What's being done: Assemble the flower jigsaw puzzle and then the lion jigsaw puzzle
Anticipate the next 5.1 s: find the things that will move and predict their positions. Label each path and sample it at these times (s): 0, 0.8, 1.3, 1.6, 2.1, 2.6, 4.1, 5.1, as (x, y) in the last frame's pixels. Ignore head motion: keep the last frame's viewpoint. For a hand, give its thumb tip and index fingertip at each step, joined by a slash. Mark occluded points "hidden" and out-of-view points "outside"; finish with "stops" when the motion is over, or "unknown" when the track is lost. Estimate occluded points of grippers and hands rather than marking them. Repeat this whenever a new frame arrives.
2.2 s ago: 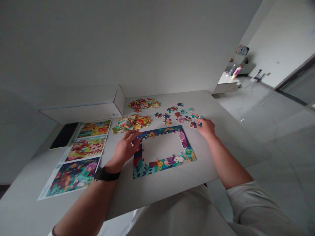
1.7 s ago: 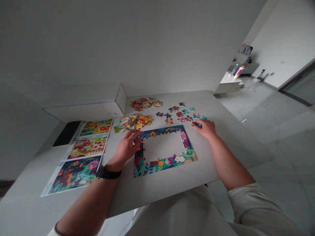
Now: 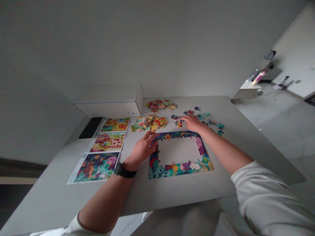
right hand: (187, 123)/(179, 121) (177, 122)/(172, 121) (194, 116)/(190, 113) (195, 115)/(192, 113) (189, 115)/(187, 114) (190, 115)/(183, 111) (190, 116)/(189, 111) (191, 119)/(185, 116)

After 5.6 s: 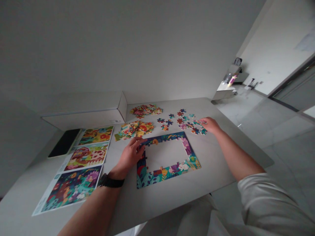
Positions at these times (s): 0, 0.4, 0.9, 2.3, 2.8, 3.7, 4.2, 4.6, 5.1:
dark blue puzzle piece with orange and teal marks: (190, 125) (190, 125) (190, 125) (190, 125) (190, 125) (191, 126) (185, 122) (162, 147) (158, 146)
left hand: (144, 145)/(146, 141) (143, 146)/(146, 141) (143, 146)/(146, 141) (144, 146)/(146, 142) (144, 146)/(146, 142) (144, 146)/(146, 142) (144, 142)/(145, 137) (162, 145)/(158, 146) (157, 143)/(153, 145)
right hand: (201, 123)/(198, 122) (201, 132)/(199, 129) (201, 134)/(197, 130) (201, 134)/(201, 131) (191, 130)/(191, 128) (191, 127)/(190, 124) (183, 125)/(180, 118) (165, 141)/(159, 136) (163, 148)/(161, 145)

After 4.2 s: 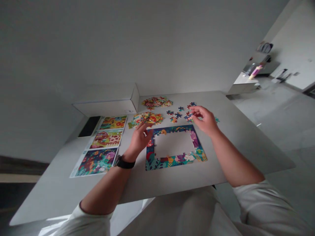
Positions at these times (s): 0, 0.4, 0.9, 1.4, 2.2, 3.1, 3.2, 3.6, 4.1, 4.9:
dark blue puzzle piece with orange and teal marks: (193, 114) (169, 137) (165, 135) (161, 131) (172, 135) stops
red-brown and blue puzzle piece: (203, 124) (203, 124) (203, 124) (203, 124) (203, 124) (203, 124) (203, 124) (203, 124) (203, 124) (195, 121)
left hand: (152, 130)/(154, 126) (169, 134)/(165, 135) (165, 132)/(160, 134) (162, 131)/(160, 130) (165, 137)/(166, 133) (170, 147)/(173, 140) (170, 146)/(173, 139) (169, 141)/(172, 136) (166, 138)/(169, 133) (166, 137)/(169, 132)
right hand: (191, 116)/(188, 109) (172, 131)/(167, 126) (170, 138)/(168, 134) (179, 131)/(176, 128) (176, 137)/(172, 135) (175, 136)/(173, 136) (175, 136)/(173, 135) (190, 119)/(186, 116) (205, 125)/(205, 118) (193, 123)/(191, 114)

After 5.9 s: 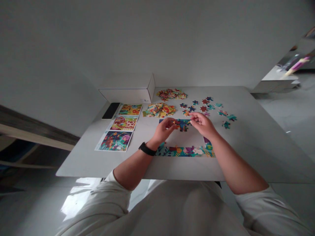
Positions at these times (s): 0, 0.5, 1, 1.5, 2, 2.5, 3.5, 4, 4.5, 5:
red-brown and blue puzzle piece: (177, 124) (179, 122) (179, 125) (174, 121) (180, 125) (181, 126) (176, 142) (178, 136) stops
left hand: (178, 125)/(176, 122) (177, 123)/(174, 121) (179, 127)/(177, 123) (173, 121)/(172, 118) (180, 132)/(178, 124) (180, 132)/(178, 126) (174, 141)/(177, 138) (175, 138)/(176, 136) (174, 136)/(177, 134) (172, 130)/(174, 128)
right hand: (190, 121)/(188, 115) (188, 127)/(186, 123) (185, 129)/(182, 127) (187, 127)/(185, 123) (185, 128)/(182, 122) (185, 131)/(180, 125) (181, 144)/(177, 141) (182, 138)/(179, 136) (208, 112)/(206, 111) (185, 114)/(183, 110)

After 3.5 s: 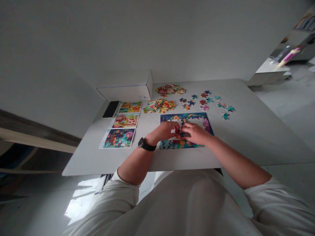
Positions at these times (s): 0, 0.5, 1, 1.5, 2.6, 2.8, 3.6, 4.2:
orange and purple puzzle piece: (186, 106) (186, 106) (186, 106) (186, 105) (186, 105) (184, 113) (180, 130) (179, 132)
left hand: (176, 134)/(179, 131) (177, 132)/(178, 130) (177, 130)/(179, 128) (174, 124)/(175, 122) (176, 122)/(176, 116) (181, 120)/(178, 117) (176, 131)/(176, 130) (175, 129)/(176, 130)
right hand: (183, 137)/(180, 134) (184, 131)/(181, 129) (208, 105)/(205, 104) (185, 108)/(183, 105) (187, 107)/(190, 105) (186, 116)/(188, 111) (182, 132)/(182, 130) (182, 136)/(180, 133)

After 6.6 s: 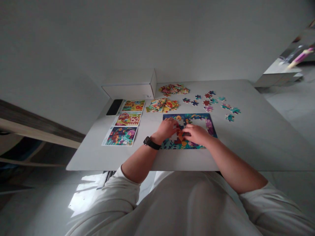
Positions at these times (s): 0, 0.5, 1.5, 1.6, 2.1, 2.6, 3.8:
left hand: (178, 129)/(178, 127) (178, 128)/(178, 126) (181, 140)/(183, 132) (181, 140)/(183, 132) (180, 128)/(181, 127) (179, 127)/(180, 127) (171, 118)/(173, 116)
right hand: (184, 137)/(181, 134) (184, 137)/(183, 135) (208, 135)/(204, 126) (208, 135)/(204, 125) (207, 123)/(205, 120) (208, 107)/(207, 108) (184, 104)/(186, 100)

